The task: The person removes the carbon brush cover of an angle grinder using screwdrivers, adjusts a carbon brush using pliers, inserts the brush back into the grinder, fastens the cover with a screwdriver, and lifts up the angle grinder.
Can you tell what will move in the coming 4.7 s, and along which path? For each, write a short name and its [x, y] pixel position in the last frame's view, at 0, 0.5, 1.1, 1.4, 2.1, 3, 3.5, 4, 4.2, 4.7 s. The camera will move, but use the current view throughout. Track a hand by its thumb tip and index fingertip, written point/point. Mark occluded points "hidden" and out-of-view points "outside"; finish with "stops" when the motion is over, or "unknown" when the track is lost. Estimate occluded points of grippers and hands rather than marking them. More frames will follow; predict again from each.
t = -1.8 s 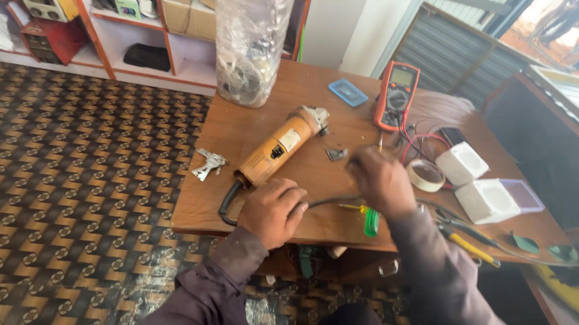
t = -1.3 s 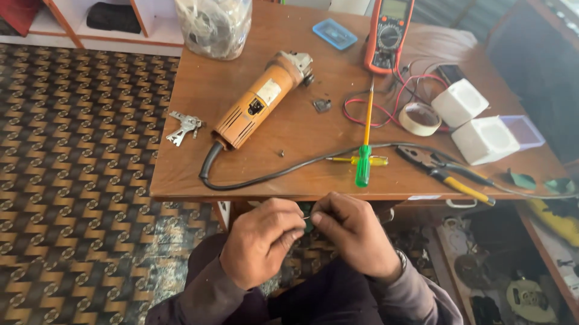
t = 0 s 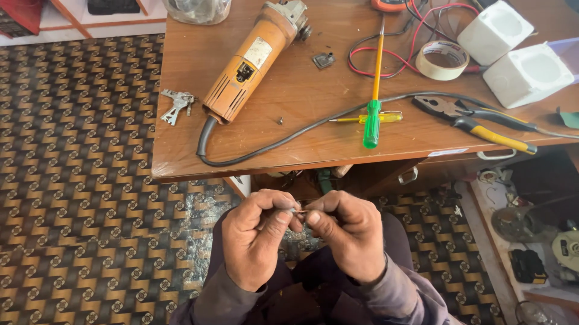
small carbon brush with wire lead: [297, 211] [308, 231] [313, 240] [315, 242] [323, 235] [316, 237] [269, 218] [222, 210] [217, 210] [212, 204]
pliers with yellow and black handles: [470, 119] [470, 119] [470, 119] [470, 119] [470, 119] [470, 119] [470, 119] [473, 112] [477, 111] [488, 212]
left hand: [287, 212]/[290, 206] [290, 234]/[294, 232] [305, 241]/[310, 234] [307, 239]/[311, 237] [315, 247]/[318, 237] [314, 241]/[309, 234] [277, 220]/[282, 220] [220, 213]/[235, 207] [213, 213]/[226, 208] [211, 206]/[222, 200]
right hand: [309, 216]/[313, 217] [314, 237]/[325, 227] [316, 252]/[327, 239] [318, 251]/[329, 238] [315, 239]/[333, 236] [316, 237]/[326, 231] [358, 152]/[368, 133] [483, 135]/[504, 120] [489, 139]/[509, 132] [469, 159]/[493, 157]

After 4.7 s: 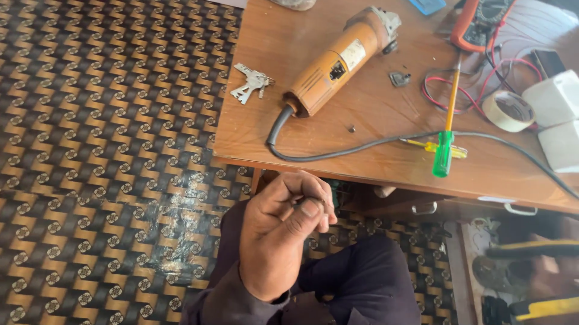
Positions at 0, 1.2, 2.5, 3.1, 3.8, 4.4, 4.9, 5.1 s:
small carbon brush with wire lead: [312, 200] [319, 206] [322, 214] [320, 206] [328, 223] [333, 224] stops
pliers with yellow and black handles: [534, 271] [352, 283] [354, 288] [355, 294] [364, 292] [362, 293] [359, 297] [359, 297]
left hand: [313, 202]/[320, 199] [315, 205]/[320, 201] [320, 211]/[326, 214] [319, 203]/[323, 203] [328, 215]/[324, 216] [331, 217]/[329, 216] stops
right hand: [510, 215]/[530, 219] [357, 257]/[368, 266] [371, 266]/[374, 257] [383, 266]/[385, 259] [386, 266]/[392, 260] [386, 270]/[393, 264] stops

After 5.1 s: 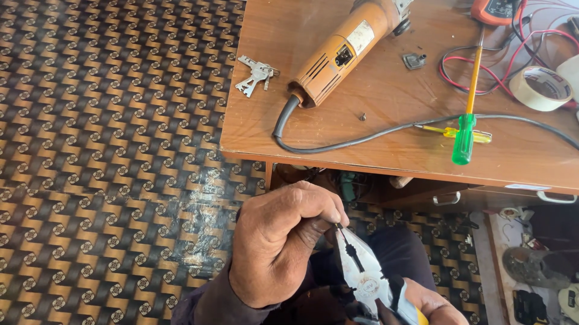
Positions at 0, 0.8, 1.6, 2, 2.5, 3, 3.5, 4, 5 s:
small carbon brush with wire lead: [337, 224] [301, 186] [303, 206] [362, 250] hidden hidden hidden hidden hidden
pliers with yellow and black handles: [373, 292] [544, 224] [507, 191] stops
small yellow tester screwdriver: [452, 133] [452, 133] [452, 133] [452, 133] [452, 133] [452, 133] [452, 133] [452, 133] [443, 141]
long screwdriver with green handle: [470, 107] [470, 107] [470, 107] [470, 107] [470, 107] [470, 107] [470, 107] [470, 107] [461, 120]
left hand: [335, 215]/[332, 215] [299, 185]/[308, 187] [301, 209]/[310, 208] [359, 251]/[360, 254] [397, 201]/[391, 201] [407, 165]/[396, 163] [398, 214]/[390, 192] [431, 227]/[427, 204] [404, 146]/[397, 142]
right hand: [399, 264]/[410, 259] [499, 253]/[511, 246] [471, 218]/[480, 216] [335, 275]/[336, 267] [350, 185]/[354, 180] [339, 189]/[342, 182] [392, 220]/[392, 201] [447, 225]/[447, 219] [442, 199]/[455, 191]

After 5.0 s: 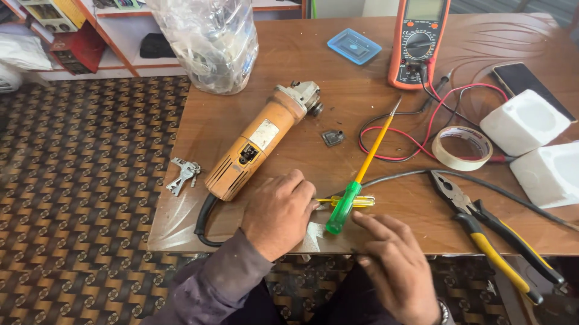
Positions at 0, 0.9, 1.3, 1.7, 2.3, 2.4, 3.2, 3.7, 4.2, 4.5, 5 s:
small carbon brush with wire lead: hidden hidden hidden hidden hidden hidden hidden hidden hidden [311, 187] [287, 186]
small yellow tester screwdriver: [342, 200] [202, 214] [215, 154] [219, 189] [225, 177] [229, 173] [235, 169] [233, 169] [225, 168] [221, 166] [216, 166]
long screwdriver with green handle: [362, 173] [380, 171] stops
left hand: [316, 205]/[308, 202] [189, 173]/[198, 165] [206, 172]/[207, 146] [205, 182]/[202, 174] [223, 187]/[219, 169] [227, 186]/[220, 172] [234, 184]/[226, 163] [231, 190]/[230, 167] [223, 193]/[232, 170] [220, 193]/[228, 168] [223, 195]/[226, 169]
right hand: [362, 257]/[369, 249] [366, 238]/[371, 234] [362, 241]/[367, 235] [363, 239]/[370, 233] [366, 239]/[370, 233] [365, 239]/[370, 233] [362, 239]/[369, 235] [363, 238]/[370, 234] [376, 223]/[373, 215] [332, 181]/[325, 179] [300, 181]/[299, 176]

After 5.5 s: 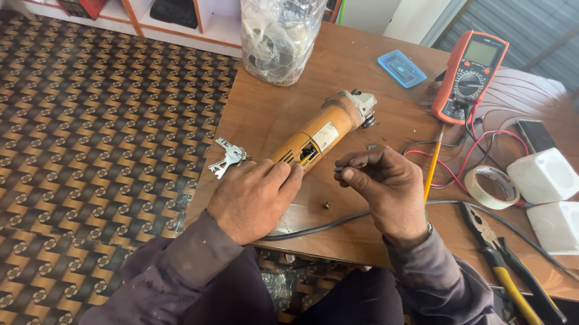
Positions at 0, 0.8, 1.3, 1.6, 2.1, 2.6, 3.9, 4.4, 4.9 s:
small carbon brush with wire lead: [340, 169] [339, 226] [339, 248] [316, 214] [331, 239] [334, 243] [318, 154] [313, 148] [314, 147]
small yellow tester screwdriver: [303, 161] [337, 218] [344, 240] [377, 237] [363, 235] [364, 224] [360, 225] stops
left hand: [289, 190]/[296, 166] [345, 246]/[339, 220] [343, 256]/[339, 249] [314, 218]/[319, 220] [331, 242]/[323, 244] [336, 254]/[334, 224] [317, 157]/[318, 148] [311, 149]/[314, 142] [312, 150]/[314, 142]
right hand: [347, 173]/[352, 165] [341, 233]/[348, 219] [354, 237]/[345, 226] [384, 230]/[371, 224] [340, 234]/[339, 230] [350, 221]/[344, 223] [343, 220]/[338, 212] stops

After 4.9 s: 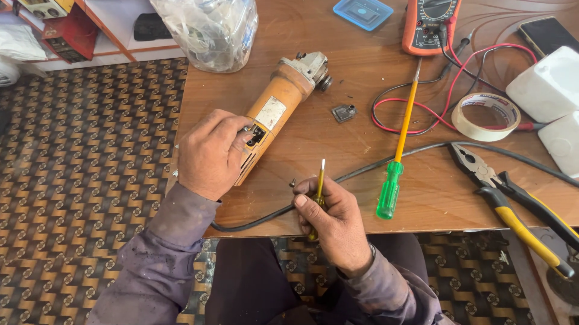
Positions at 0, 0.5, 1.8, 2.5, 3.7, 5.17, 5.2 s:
small yellow tester screwdriver: [318, 197] [318, 197] [315, 200] [301, 192] [274, 125] stops
right hand: [298, 198]/[295, 194] [298, 199]/[295, 194] [294, 202]/[293, 197] [294, 204]/[289, 168] [304, 137]/[282, 123] [294, 146]/[281, 131] [294, 147]/[281, 131]

